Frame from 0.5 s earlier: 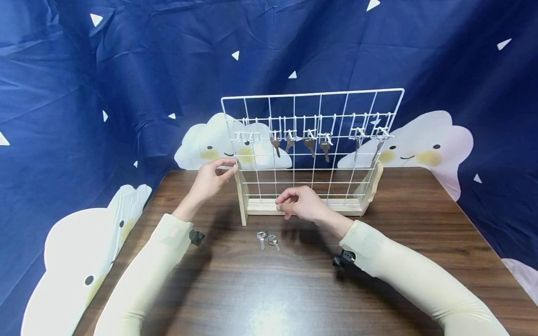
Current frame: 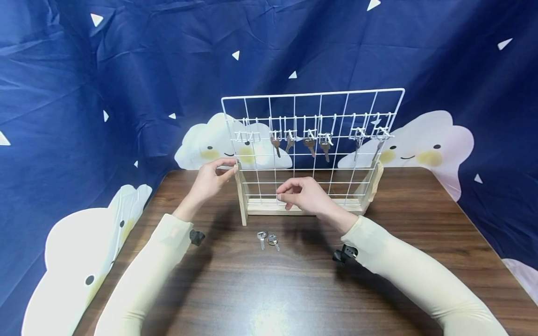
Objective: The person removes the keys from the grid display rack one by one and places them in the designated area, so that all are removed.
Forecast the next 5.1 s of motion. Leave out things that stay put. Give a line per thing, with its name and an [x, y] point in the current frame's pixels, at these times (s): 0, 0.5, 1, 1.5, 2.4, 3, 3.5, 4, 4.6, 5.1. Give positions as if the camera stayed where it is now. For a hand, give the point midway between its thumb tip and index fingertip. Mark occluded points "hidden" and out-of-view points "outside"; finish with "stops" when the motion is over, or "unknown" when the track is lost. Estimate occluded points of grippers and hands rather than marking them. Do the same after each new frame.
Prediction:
right hand: [283, 196] [285, 184] [283, 174] [285, 162] [286, 151] [283, 148] [281, 146] [282, 146] [281, 149] [282, 151]

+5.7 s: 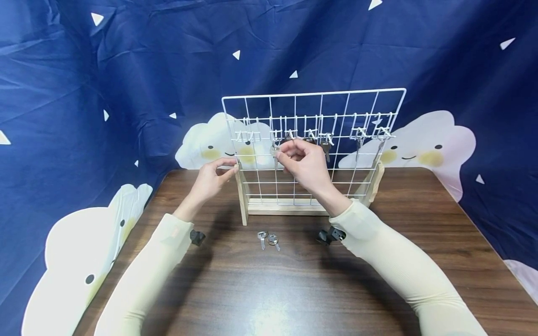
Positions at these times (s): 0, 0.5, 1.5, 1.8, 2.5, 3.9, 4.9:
silver key with ring: [275, 154] [274, 156] [278, 178] [280, 186] [284, 199] [287, 227] [289, 239]
right hand: [284, 154] [283, 155] [288, 176] [289, 182] [293, 196] [297, 224] [299, 236]

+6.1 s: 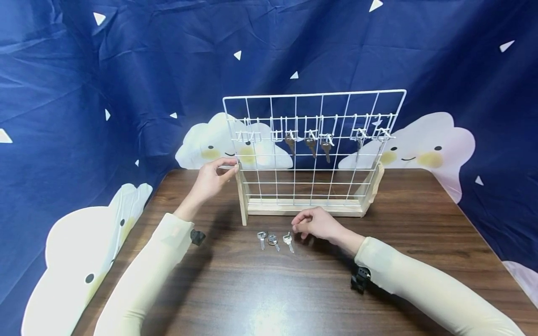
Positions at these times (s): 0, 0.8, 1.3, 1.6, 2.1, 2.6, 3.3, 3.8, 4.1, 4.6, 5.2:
right hand: [299, 227] [299, 208] [298, 196] [299, 190] [303, 177] [301, 164] [300, 150] [298, 147] stops

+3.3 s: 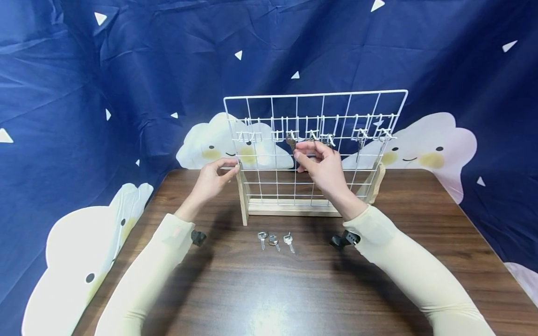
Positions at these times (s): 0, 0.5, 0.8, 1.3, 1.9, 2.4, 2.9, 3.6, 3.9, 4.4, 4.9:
silver key with ring: [292, 144] [291, 144] [289, 143] [288, 146] [288, 149] [289, 154] [292, 154] [291, 159] [293, 166] [295, 177] [298, 187]
right hand: [300, 150] [299, 148] [296, 147] [295, 145] [296, 148] [298, 152] [301, 153] [299, 157] [301, 164] [304, 174] [306, 185]

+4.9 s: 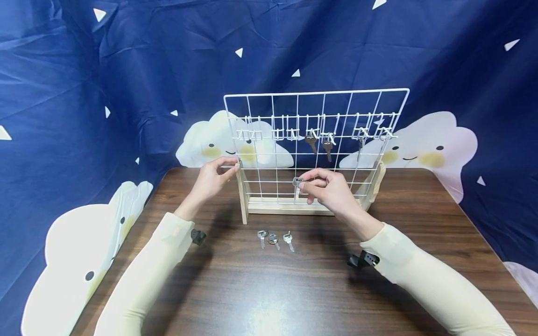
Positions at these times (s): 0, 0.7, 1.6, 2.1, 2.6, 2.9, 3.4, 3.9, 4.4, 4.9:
silver key with ring: [298, 186] [299, 201] [301, 218] [301, 230] [300, 238] stops
right hand: [306, 183] [307, 197] [309, 214] [310, 226] [309, 234] [309, 237] [310, 238] [314, 232] [315, 222] [316, 212]

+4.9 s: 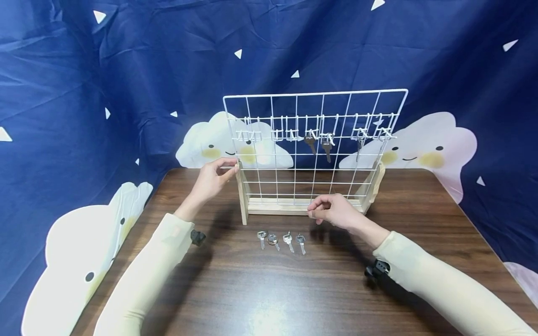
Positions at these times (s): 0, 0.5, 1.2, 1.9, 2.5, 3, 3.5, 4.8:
right hand: [315, 212] [316, 201] [319, 183] [322, 161] [322, 149] [319, 146] [314, 145] [318, 151]

